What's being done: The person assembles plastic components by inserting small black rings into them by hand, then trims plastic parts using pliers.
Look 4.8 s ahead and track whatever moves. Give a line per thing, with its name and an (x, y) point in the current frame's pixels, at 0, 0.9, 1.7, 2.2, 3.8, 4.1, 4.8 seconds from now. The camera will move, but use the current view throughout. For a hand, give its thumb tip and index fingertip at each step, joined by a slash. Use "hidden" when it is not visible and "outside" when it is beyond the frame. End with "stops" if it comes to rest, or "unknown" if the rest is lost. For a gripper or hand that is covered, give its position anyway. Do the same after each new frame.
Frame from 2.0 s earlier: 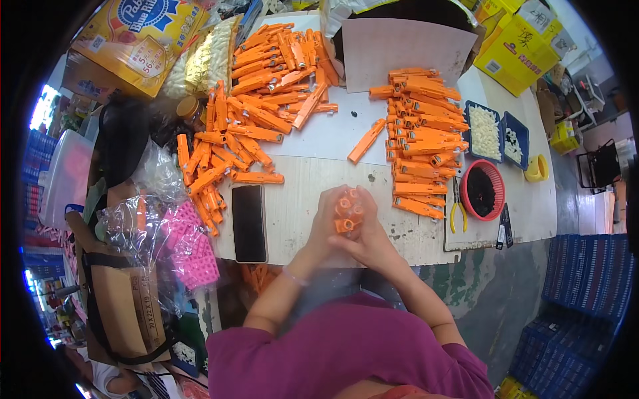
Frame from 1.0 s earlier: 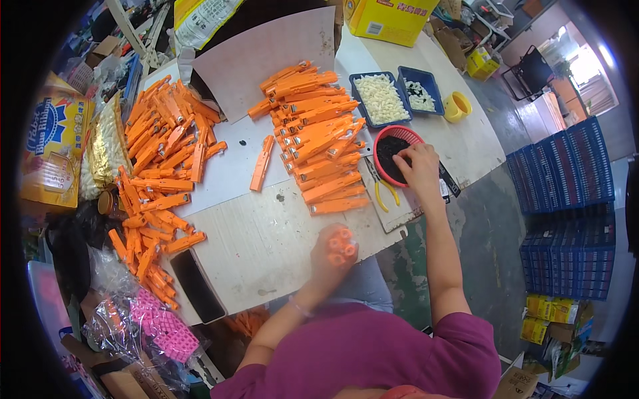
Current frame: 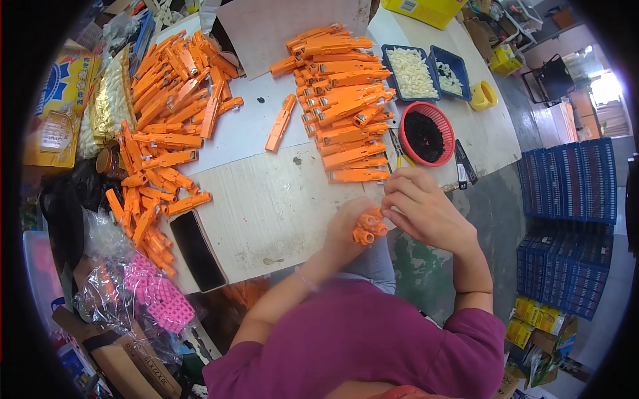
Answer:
right hand: (389, 216)/(392, 207) (406, 218)/(392, 213) (420, 210)/(409, 210) unknown

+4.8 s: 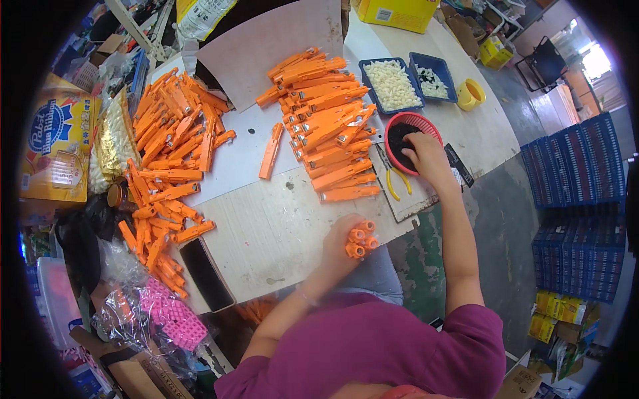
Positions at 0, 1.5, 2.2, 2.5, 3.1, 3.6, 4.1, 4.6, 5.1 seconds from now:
right hand: (405, 149)/(407, 138) (371, 248)/(378, 241) (372, 248)/(379, 241) (372, 247)/(378, 241) (418, 159)/(422, 153) (415, 149)/(418, 142) (379, 236)/(373, 226) (379, 242)/(370, 232) (393, 207)/(392, 199)

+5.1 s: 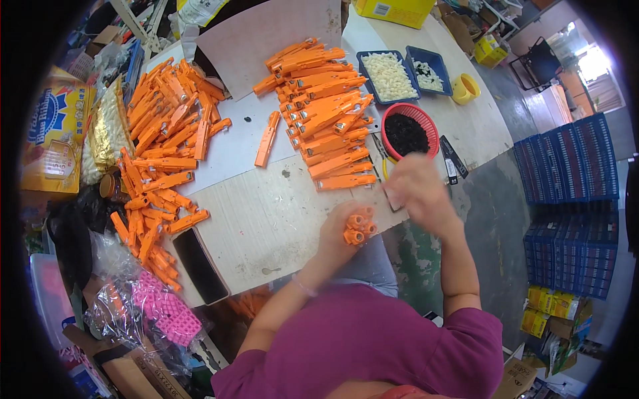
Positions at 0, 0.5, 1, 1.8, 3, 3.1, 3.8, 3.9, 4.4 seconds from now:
right hand: (393, 196)/(392, 187) (404, 142)/(408, 138) (401, 182)/(400, 174) (363, 245)/(367, 237) (405, 91)/(403, 87) (404, 103)/(401, 99) (381, 211)/(379, 205) (382, 211)/(380, 206) (393, 224)/(388, 219)

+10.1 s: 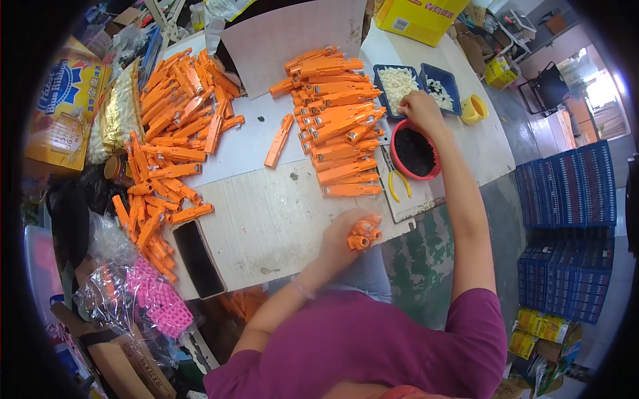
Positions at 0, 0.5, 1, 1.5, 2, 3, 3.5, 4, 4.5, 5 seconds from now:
right hand: (401, 108)/(405, 105) (397, 220)/(393, 212) (386, 243)/(379, 232) (398, 244)/(393, 237) (380, 258)/(378, 252) (394, 104)/(400, 103) (411, 108)/(411, 103) (378, 243)/(377, 237) (382, 245)/(374, 241) (377, 261)/(375, 246)

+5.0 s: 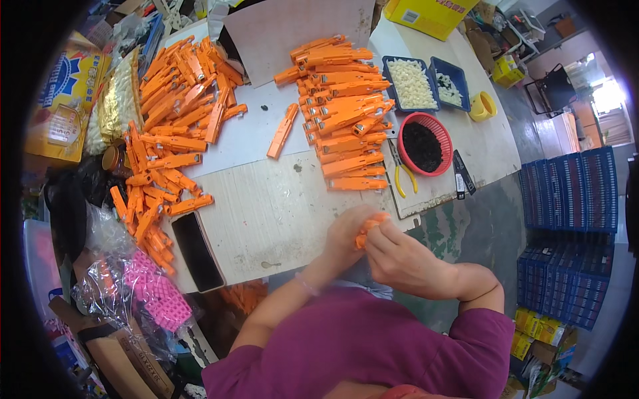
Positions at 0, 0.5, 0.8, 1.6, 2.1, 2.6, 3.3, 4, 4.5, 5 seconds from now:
bundle of orange plastic housings: (368, 229) (361, 213) (362, 183) (334, 39) (324, 42) stops
single orange plastic housing: (283, 131) (283, 131) (283, 131) (283, 131) (261, 101) (237, 115) (245, 151) hidden hidden hidden
bundle of orange plastic housings: hidden hidden hidden hidden hidden hidden hidden (212, 228) (274, 219) (294, 218)
left hand: (374, 233)/(375, 213) (376, 223)/(369, 195) (372, 192)/(362, 159) (346, 52)/(326, 24) (268, 119)/(258, 107) (238, 127)/(228, 115) (247, 145)/(252, 127) (219, 214)/(207, 201) (301, 237)/(261, 192) (313, 219)/(300, 200)
right hand: (383, 257)/(382, 242) (387, 239)/(377, 229) (415, 206)/(417, 207) (383, 221)/(385, 221) (354, 225)/(361, 224) (345, 236)/(349, 233) (336, 235)/(342, 232) (199, 166)/(190, 141) (293, 230)/(282, 203) (403, 190)/(397, 174)

